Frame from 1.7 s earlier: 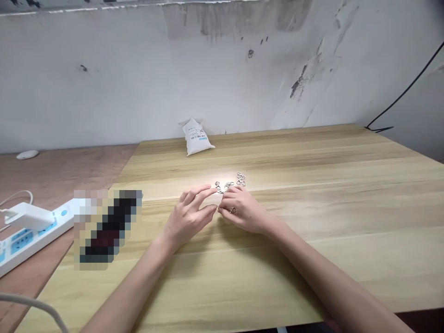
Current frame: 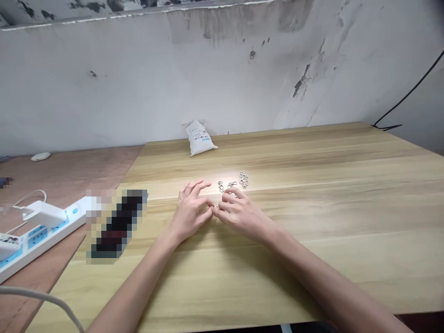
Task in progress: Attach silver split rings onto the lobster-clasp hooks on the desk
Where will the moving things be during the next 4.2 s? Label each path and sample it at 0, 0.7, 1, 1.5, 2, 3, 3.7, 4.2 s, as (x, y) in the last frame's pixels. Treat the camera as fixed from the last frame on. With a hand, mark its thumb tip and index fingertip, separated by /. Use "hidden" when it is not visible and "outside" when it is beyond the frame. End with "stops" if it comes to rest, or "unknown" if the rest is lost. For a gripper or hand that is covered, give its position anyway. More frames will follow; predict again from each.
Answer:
silver lobster clasp: (213, 209) (240, 198) (251, 194) stops
silver lobster clasp: (234, 209) (234, 209) (229, 208) (219, 207) (219, 208) (225, 203) (223, 209) (223, 210)
left hand: (210, 206)/(212, 209) (192, 193)/(193, 192) (213, 208)/(216, 209) (215, 208)/(216, 210) (215, 206)/(216, 210) (215, 207)/(218, 207) (215, 208)/(220, 209) (216, 209)/(221, 210)
right hand: (222, 206)/(216, 212) (248, 206)/(244, 203) (231, 211)/(234, 217) (220, 208)/(219, 208) (217, 213)/(218, 212) (223, 204)/(223, 212) (221, 210)/(221, 215) (222, 210)/(222, 216)

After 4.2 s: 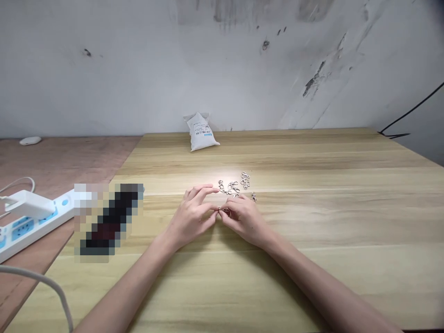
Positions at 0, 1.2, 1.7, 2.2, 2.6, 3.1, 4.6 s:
silver lobster clasp: (222, 210) (222, 207) (223, 206) (222, 208) (218, 207) (213, 208) (220, 209)
left hand: (215, 209)/(220, 211) (215, 207)/(218, 211) (217, 210)/(219, 215) (216, 210)/(217, 215) (212, 207)/(215, 211) (209, 202)/(210, 206) (212, 206)/(215, 210)

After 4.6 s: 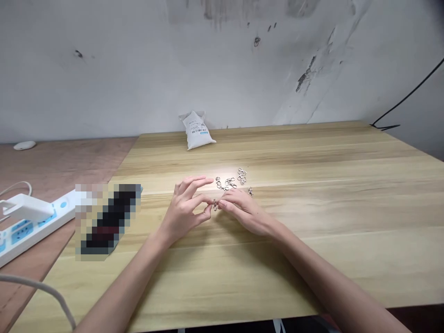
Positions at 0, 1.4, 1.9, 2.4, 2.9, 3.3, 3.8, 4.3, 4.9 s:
silver lobster clasp: (216, 204) hidden hidden (257, 191) stops
silver lobster clasp: hidden (224, 195) (223, 194) (216, 193) (215, 192) (212, 194) (217, 193) hidden hidden
left hand: (209, 202)/(212, 206) (198, 194)/(201, 190) (220, 195)/(224, 198) (216, 196)/(219, 197) (212, 193)/(213, 195) (208, 193)/(210, 196) (209, 198)/(212, 201) (188, 190)/(189, 194) (201, 183)/(203, 186)
right hand: (219, 204)/(215, 215) (228, 194)/(233, 201) (226, 190)/(226, 197) (218, 193)/(214, 196) (220, 191)/(218, 194) (218, 196)/(217, 193) (225, 190)/(221, 194) (234, 204)/(233, 210) (242, 199)/(237, 201)

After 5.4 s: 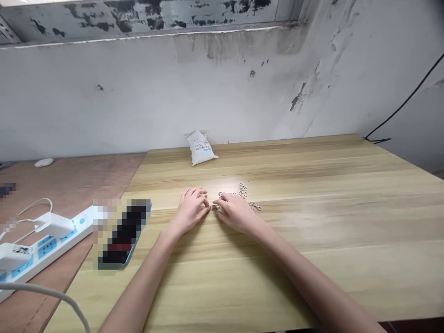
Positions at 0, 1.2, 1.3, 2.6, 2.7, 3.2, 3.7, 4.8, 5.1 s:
silver lobster clasp: (214, 207) (220, 218) (220, 220) (237, 218) (238, 217) hidden hidden hidden hidden
silver lobster clasp: (221, 196) (221, 196) (221, 196) (224, 195) (225, 195) (223, 207) stops
left hand: (209, 207)/(208, 209) (219, 215)/(220, 221) (219, 218)/(219, 223) (220, 191)/(221, 196) (220, 191)/(220, 197) (218, 208)/(220, 208) stops
right hand: (218, 210)/(214, 207) (226, 220)/(225, 223) (223, 221)/(223, 225) (239, 211)/(241, 214) (238, 208)/(241, 213) (222, 212)/(217, 209) (225, 211)/(221, 212) (223, 208)/(222, 206) (222, 209)/(221, 206)

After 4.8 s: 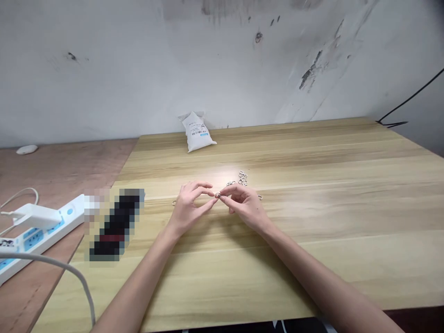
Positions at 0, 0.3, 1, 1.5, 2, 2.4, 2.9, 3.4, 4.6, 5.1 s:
silver lobster clasp: (217, 195) (217, 197) (218, 204) (217, 200) (219, 197) (219, 202) stops
left hand: (215, 199)/(215, 196) (216, 199)/(218, 196) (218, 202)/(216, 204) (214, 200)/(216, 199) (214, 200)/(219, 199) (215, 202)/(220, 202) (214, 202)/(219, 202) stops
right hand: (220, 198)/(219, 196) (219, 200)/(218, 196) (219, 205)/(213, 210) (220, 203)/(218, 207) (218, 200)/(219, 207) (217, 207)/(219, 211) (223, 204)/(223, 212) (224, 208)/(221, 213) (222, 200)/(225, 209) (221, 200)/(224, 210)

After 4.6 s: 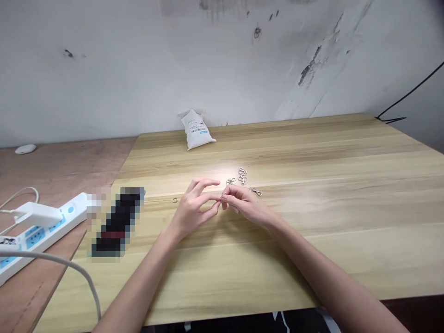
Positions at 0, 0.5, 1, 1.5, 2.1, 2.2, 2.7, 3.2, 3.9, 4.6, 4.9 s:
silver lobster clasp: (222, 200) (220, 200) (215, 196) (215, 192) (211, 207) (204, 211) (194, 218) (241, 227) hidden hidden hidden
silver lobster clasp: hidden hidden hidden hidden hidden hidden hidden hidden hidden (229, 190) (221, 199)
left hand: (216, 201)/(223, 201) (215, 200)/(221, 201) (211, 197)/(214, 199) (211, 192)/(210, 196) (208, 207)/(207, 212) (204, 212)/(202, 218) (197, 217)/(194, 223) (181, 214)/(179, 203) (203, 184)/(201, 173) (224, 189)/(225, 191) (218, 199)/(222, 202)
right hand: (222, 196)/(225, 205) (221, 196)/(224, 206) (219, 199)/(219, 204) (217, 202)/(218, 193) (218, 206)/(212, 207) (215, 209)/(207, 208) (207, 216)/(197, 211) (254, 225)/(246, 216) (246, 191)/(247, 178) (247, 202)/(248, 185) (223, 202)/(218, 203)

